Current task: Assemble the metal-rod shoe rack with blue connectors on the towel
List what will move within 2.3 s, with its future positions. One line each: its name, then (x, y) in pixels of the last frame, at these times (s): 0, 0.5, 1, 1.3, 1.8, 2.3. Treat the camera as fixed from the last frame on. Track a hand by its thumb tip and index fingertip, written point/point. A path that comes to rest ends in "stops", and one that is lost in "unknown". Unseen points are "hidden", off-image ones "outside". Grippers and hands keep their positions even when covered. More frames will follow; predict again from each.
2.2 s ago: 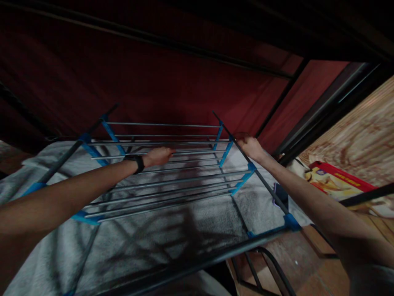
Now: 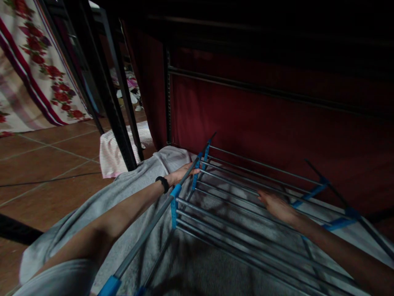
right hand: (259, 200)/(254, 199) (219, 181)/(215, 176) (204, 174)/(203, 171) (201, 174)/(201, 168) (200, 177)/(201, 175) (201, 176)/(201, 171)

